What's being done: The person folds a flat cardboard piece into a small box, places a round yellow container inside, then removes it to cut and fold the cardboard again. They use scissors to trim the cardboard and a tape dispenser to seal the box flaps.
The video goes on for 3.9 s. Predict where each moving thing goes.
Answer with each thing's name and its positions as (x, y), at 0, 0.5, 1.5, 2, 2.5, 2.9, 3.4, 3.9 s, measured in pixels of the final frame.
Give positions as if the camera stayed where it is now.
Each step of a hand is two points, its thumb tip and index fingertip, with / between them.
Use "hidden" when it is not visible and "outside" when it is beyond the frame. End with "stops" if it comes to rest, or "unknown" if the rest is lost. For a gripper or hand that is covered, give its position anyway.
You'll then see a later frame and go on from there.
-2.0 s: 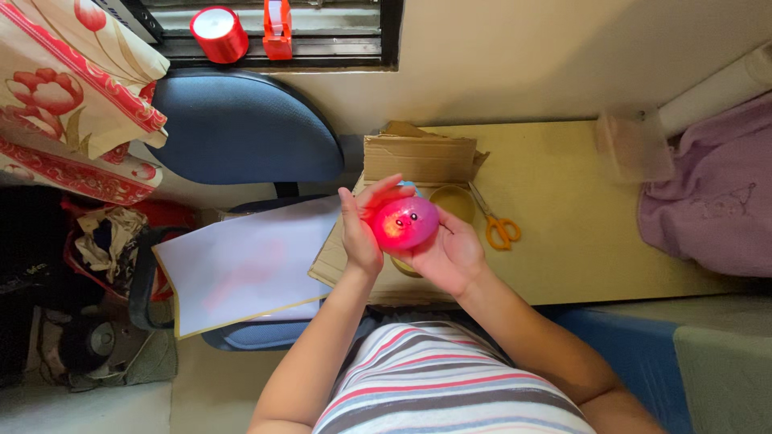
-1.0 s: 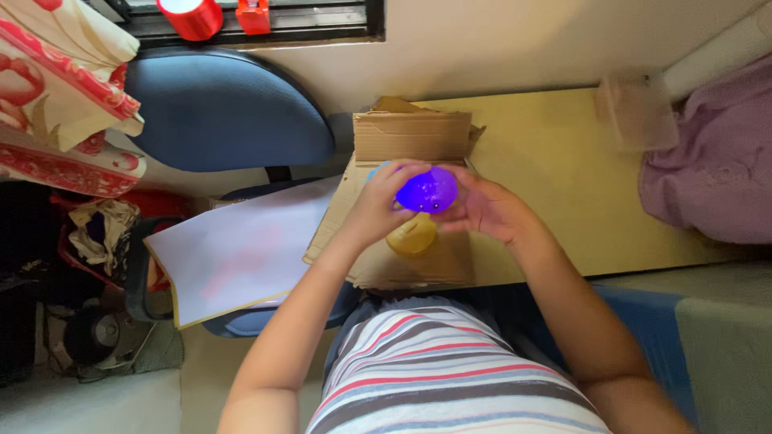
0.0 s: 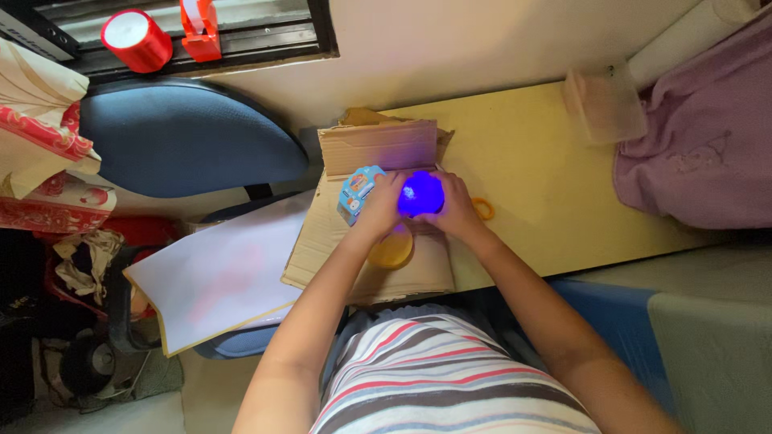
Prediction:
glowing purple squishy ball: (421, 194) (420, 194) (419, 189) (419, 189) (416, 190) (410, 189) (369, 187) (335, 203)
round yellow container base: (417, 203) (417, 203) (417, 203) (417, 203) (416, 200) (412, 202) (372, 199) (327, 213)
round yellow lid: (391, 247) (391, 247) (391, 247) (385, 239) (373, 246) (357, 249) (300, 215) (260, 249)
left hand: (411, 210)/(412, 177) (408, 214)/(408, 178) (386, 227)/(381, 205) (395, 269)/(360, 213) (387, 273)/(343, 222) (370, 279)/(311, 232) (281, 253)/(267, 204) (234, 293)/(235, 243)
right hand: (417, 218)/(430, 174) (417, 216)/(429, 174) (437, 220)/(441, 202) (409, 256)/(412, 223) (400, 220)/(451, 171) (400, 217)/(441, 170) (363, 232)/(427, 158) (330, 263)/(398, 158)

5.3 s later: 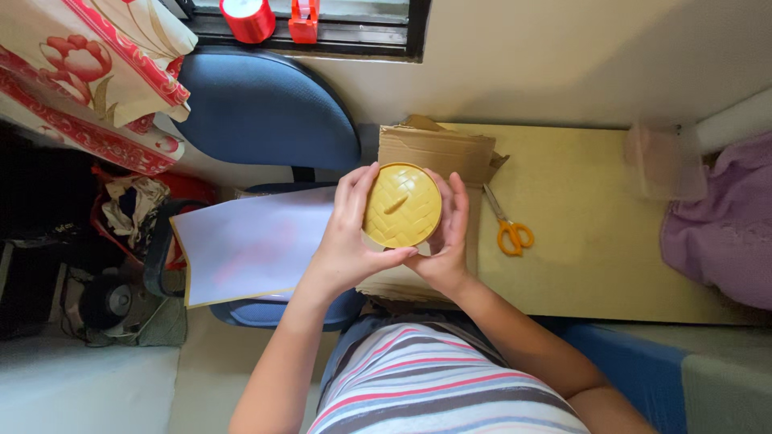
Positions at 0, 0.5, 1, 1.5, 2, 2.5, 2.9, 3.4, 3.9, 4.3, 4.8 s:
round yellow container base: (407, 215) (389, 219) (408, 262) (443, 245) (441, 233) (432, 236) (429, 228) (431, 229) (434, 225) (436, 226) (439, 221)
round yellow lid: (402, 206) (385, 213) (409, 256) (444, 239) (442, 228) (433, 232) (429, 223) (431, 225) (434, 220) stops
blue printed packaging sleeve: (410, 188) (410, 188) (410, 188) (414, 190) (422, 191) (420, 210) (412, 214) (419, 212) (421, 207) (430, 207) (435, 212)
left hand: (414, 253)/(376, 163) (397, 258)/(359, 176) (400, 253)/(398, 237) (414, 219)/(387, 183) (413, 216)/(404, 176) (402, 203)/(403, 189) (391, 186)/(416, 181) (427, 245)/(400, 187) (418, 229)/(408, 186) (422, 224)/(418, 189) (436, 220)/(429, 178)
right hand: (389, 254)/(455, 177) (411, 234)/(412, 176) (419, 258)/(418, 243) (454, 239)/(448, 228) (453, 227)/(443, 217) (446, 227)/(443, 212) (452, 209)/(440, 198) (444, 212)/(441, 204) (440, 211)/(444, 198) (446, 209)/(450, 195) (477, 208)/(456, 191)

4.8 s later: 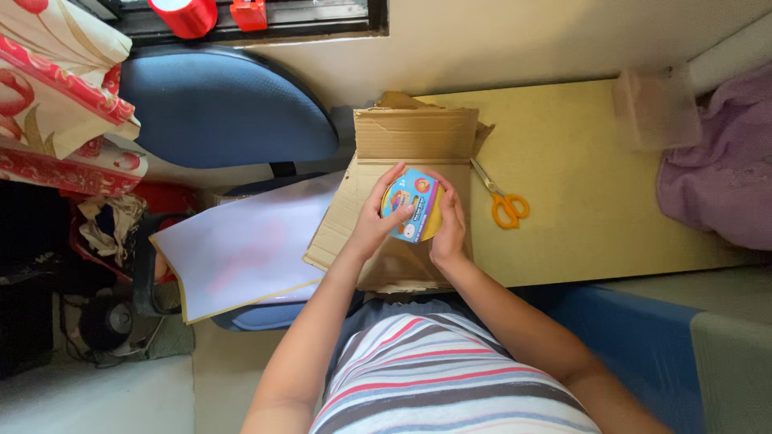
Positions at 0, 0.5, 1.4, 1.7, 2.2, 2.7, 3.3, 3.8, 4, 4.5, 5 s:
round yellow container base: (416, 212) (404, 211) (417, 207) (417, 207) (423, 199) (433, 208) (440, 206) (441, 209) (439, 209) stops
round yellow lid: (415, 207) (404, 206) (416, 192) (416, 191) (424, 188) (434, 198) stops
blue printed packaging sleeve: (410, 204) (402, 204) (415, 185) (415, 183) (423, 187) (433, 195) (441, 192) (441, 195) (439, 195) stops
left hand: (412, 211)/(402, 168) (390, 196)/(387, 167) (395, 194)/(387, 178) (400, 222)/(386, 178) (407, 217)/(397, 173) (414, 227)/(409, 180) (360, 212)/(346, 195) (365, 205)/(353, 191) (379, 206)/(354, 189) (400, 208)/(352, 184) (399, 208)/(351, 184)
right hand: (454, 193)/(432, 178) (420, 197)/(418, 181) (419, 224)/(432, 192) (424, 222)/(443, 172) (427, 217)/(449, 174) (446, 226)/(447, 161) (454, 227)/(458, 162) (448, 233)/(457, 163) (446, 232)/(455, 166) (443, 231)/(453, 166) (434, 230)/(463, 152)

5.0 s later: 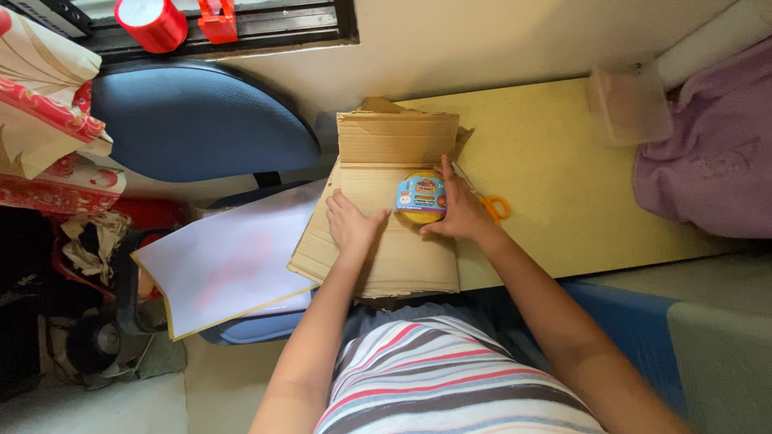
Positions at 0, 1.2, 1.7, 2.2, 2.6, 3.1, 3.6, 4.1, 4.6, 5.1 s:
round yellow container base: (422, 207) (490, 174) (502, 179) (502, 179) (502, 179) (502, 179) (502, 179) hidden hidden hidden
round yellow lid: (422, 197) (493, 163) (506, 175) stops
blue printed packaging sleeve: (421, 194) (495, 156) (510, 176) stops
creased rectangular cardboard sheet: (397, 206) (377, 192) (353, 182) (354, 206) (330, 189) (281, 188) (279, 192) (301, 193) (324, 201) (340, 191)
orange-handled scissors: (490, 203) (490, 203) (474, 190) (466, 232) (443, 301) (360, 301) (352, 307) (367, 302) (365, 309) (387, 298)
left hand: (387, 212)/(337, 189) (337, 201)/(323, 181) (319, 204)/(311, 199) (339, 248)/(344, 246) (347, 249)/(345, 234) (333, 250)/(326, 231) (329, 250)/(327, 232) (342, 252)/(343, 235) (351, 259)/(353, 238) (308, 266)/(301, 242)
right hand: (423, 233)/(448, 153) (480, 188)/(519, 143) (489, 203)/(500, 191) (478, 243)/(487, 240) (445, 312)/(447, 306) (379, 296)/(383, 289) (375, 287)/(388, 297) (386, 282)/(389, 289) (390, 280)/(393, 283) (403, 271)/(413, 286)

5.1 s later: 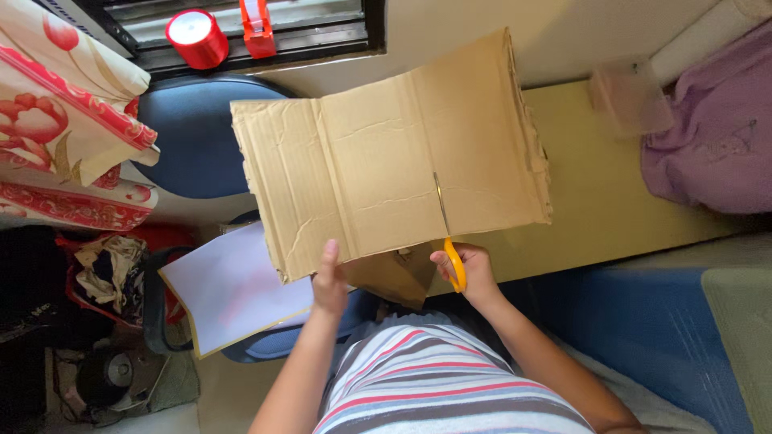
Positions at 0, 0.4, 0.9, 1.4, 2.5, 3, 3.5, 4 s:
creased rectangular cardboard sheet: (392, 159) (403, 162) (411, 167) (386, 141) (381, 163) (399, 168) (399, 174) (383, 162)
orange-handled scissors: (450, 245) (454, 248) (460, 266) (446, 262) (458, 254) (449, 239) (452, 240) (463, 247)
left hand: (344, 252)/(338, 228) (347, 233)/(346, 234) (350, 244)/(349, 241) (386, 224)/(396, 226) (355, 234)/(357, 231) (373, 240)/(373, 230) (377, 247)/(374, 237) (333, 232)/(338, 227)
right hand: (434, 254)/(443, 269) (439, 251)/(446, 266) (473, 257)/(444, 283) (447, 262)/(440, 286) (469, 262)/(447, 282) (439, 250)/(440, 264) (438, 250)/(443, 263) (478, 256)/(444, 271)

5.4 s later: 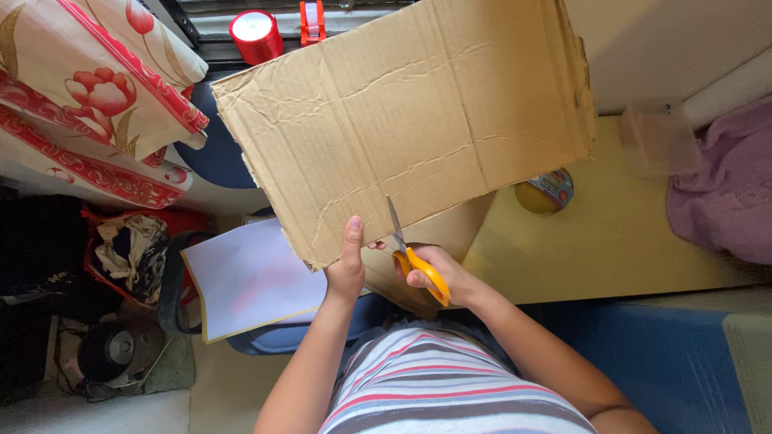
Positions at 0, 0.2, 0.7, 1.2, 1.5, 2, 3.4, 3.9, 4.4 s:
creased rectangular cardboard sheet: (408, 123) (408, 125) (404, 124) (404, 129) (412, 130) (437, 138) (432, 214) stops
orange-handled scissors: (409, 254) (407, 255) (408, 257) (410, 258) (413, 256) (420, 252) (476, 227) (500, 200) (501, 203)
left hand: (354, 221)/(345, 205) (354, 223)/(346, 207) (354, 224)/(347, 210) (357, 227)/(350, 212) (362, 227)/(357, 214) (381, 235)/(382, 227) (383, 272)/(393, 288) (430, 275)/(437, 216) (431, 245)/(420, 234)
right hand: (414, 278)/(403, 276) (411, 281)/(402, 277) (401, 277)/(411, 282) (398, 272)/(415, 286) (401, 275)/(415, 287) (410, 267)/(411, 277) (481, 247)/(484, 245) (502, 218)/(515, 204) (472, 240)/(462, 222)

